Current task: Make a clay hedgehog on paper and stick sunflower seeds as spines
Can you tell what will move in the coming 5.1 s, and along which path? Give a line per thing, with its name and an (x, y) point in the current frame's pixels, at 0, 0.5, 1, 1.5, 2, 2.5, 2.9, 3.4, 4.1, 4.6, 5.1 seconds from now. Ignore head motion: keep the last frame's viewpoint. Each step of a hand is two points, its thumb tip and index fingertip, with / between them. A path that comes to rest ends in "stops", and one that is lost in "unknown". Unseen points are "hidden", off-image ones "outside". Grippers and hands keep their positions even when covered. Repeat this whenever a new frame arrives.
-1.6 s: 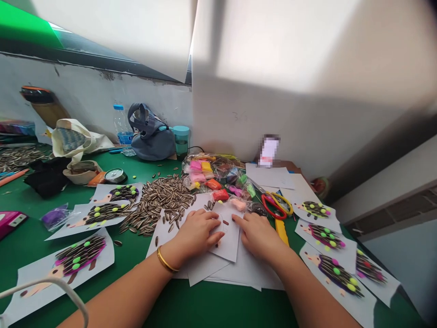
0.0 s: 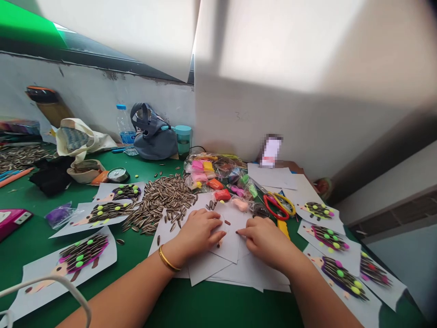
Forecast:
small brown clay piece: (237, 231) (236, 232) (241, 229) (228, 229) stops
left hand: (224, 234)/(223, 227) (219, 226)/(223, 229) stops
right hand: (248, 237)/(238, 238) (248, 235)/(235, 233) (243, 232)/(236, 231) (231, 230)/(230, 231) (231, 228)/(230, 230) (236, 235)/(225, 232) (237, 235)/(225, 232) (238, 237)/(226, 235) (238, 235)/(225, 232) (239, 234)/(225, 228) (240, 232)/(227, 227)

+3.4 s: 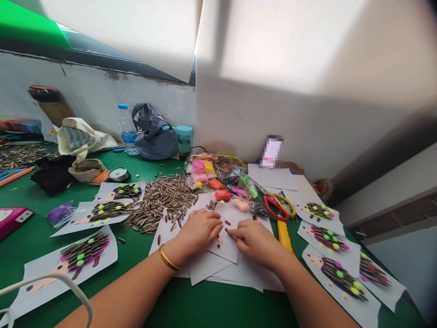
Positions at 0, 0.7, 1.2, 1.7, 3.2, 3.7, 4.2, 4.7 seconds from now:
right hand: (238, 237)/(226, 235) (238, 235)/(225, 232) (239, 234)/(225, 228) (240, 232)/(227, 227) (238, 231)/(226, 223) (241, 230)/(228, 222) (242, 230)/(234, 224) (242, 231)/(233, 225)

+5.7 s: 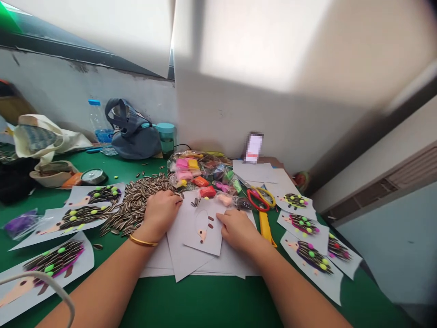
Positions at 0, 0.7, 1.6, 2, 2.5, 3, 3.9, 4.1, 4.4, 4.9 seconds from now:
striped sunflower seed: hidden (206, 214) (214, 217) stops
left hand: (181, 202)/(181, 203) (204, 214)/(205, 207) (200, 221)/(205, 221) (200, 223)/(209, 222) stops
right hand: (224, 225)/(219, 223) (214, 219)/(209, 212) (217, 218)/(210, 215) (216, 219)/(213, 221) (217, 217)/(209, 213) (220, 220)/(217, 221) stops

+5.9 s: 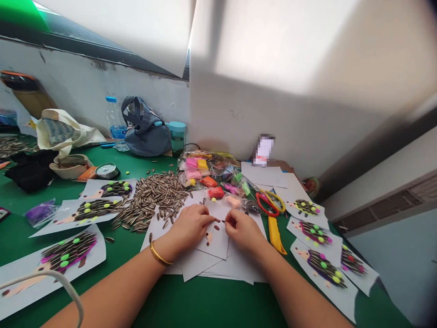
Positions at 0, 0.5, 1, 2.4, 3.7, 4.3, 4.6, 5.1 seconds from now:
striped sunflower seed: (223, 221) (220, 229) (220, 230) (227, 218) (226, 222) (220, 230) stops
left hand: (207, 223)/(217, 222) (208, 223)/(216, 222) (208, 223)/(217, 221) (203, 219)/(212, 211) (202, 220)/(204, 216) (203, 222)/(202, 220) stops
right hand: (228, 225)/(226, 226) (225, 231)/(223, 232) (226, 231)/(225, 232) (231, 219)/(229, 220) (230, 222)/(229, 225) (225, 227)/(223, 231) (225, 229)/(223, 232) (224, 230)/(221, 235)

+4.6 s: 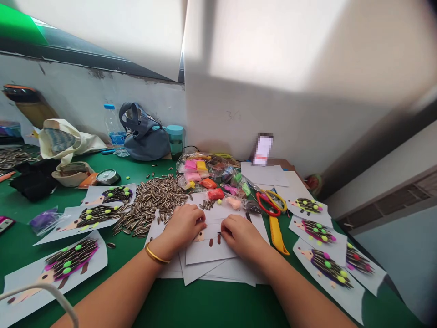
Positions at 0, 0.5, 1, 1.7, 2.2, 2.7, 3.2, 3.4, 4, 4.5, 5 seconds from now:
striped sunflower seed: (220, 232) (220, 234) (220, 234) (220, 234) (212, 238) (213, 238) (214, 239) (214, 239) (214, 237) (212, 238) (222, 232)
right hand: (225, 231)/(223, 234) (225, 232)/(221, 237) (225, 233)/(221, 238) (225, 232)/(222, 237) (217, 236)/(213, 242) (217, 235)/(214, 239) (219, 236)/(215, 240) (219, 236)/(216, 240) (219, 236)/(215, 238) (216, 237)/(213, 241) (227, 229)/(223, 232)

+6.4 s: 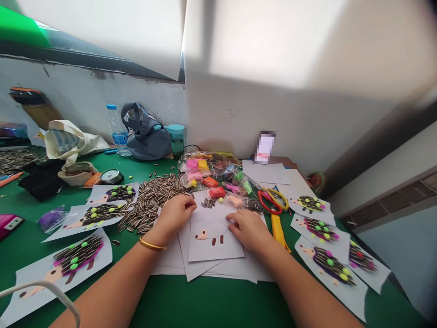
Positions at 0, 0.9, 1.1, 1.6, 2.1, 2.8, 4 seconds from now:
red clay in clear plastic bag: (217, 192) (217, 192) (217, 191) (228, 206) (226, 213) (227, 210) (235, 205)
left hand: (194, 206)/(196, 208) (209, 203)/(208, 191) (215, 199)/(213, 188) (222, 209)/(224, 196) (219, 213)/(221, 212) (209, 202)/(208, 210) (212, 203)/(212, 201)
right hand: (231, 225)/(226, 220) (229, 221)/(226, 219) (229, 221)/(226, 219) (226, 217)/(228, 196) (224, 219)/(221, 207) (230, 216)/(227, 201) (230, 223)/(227, 219)

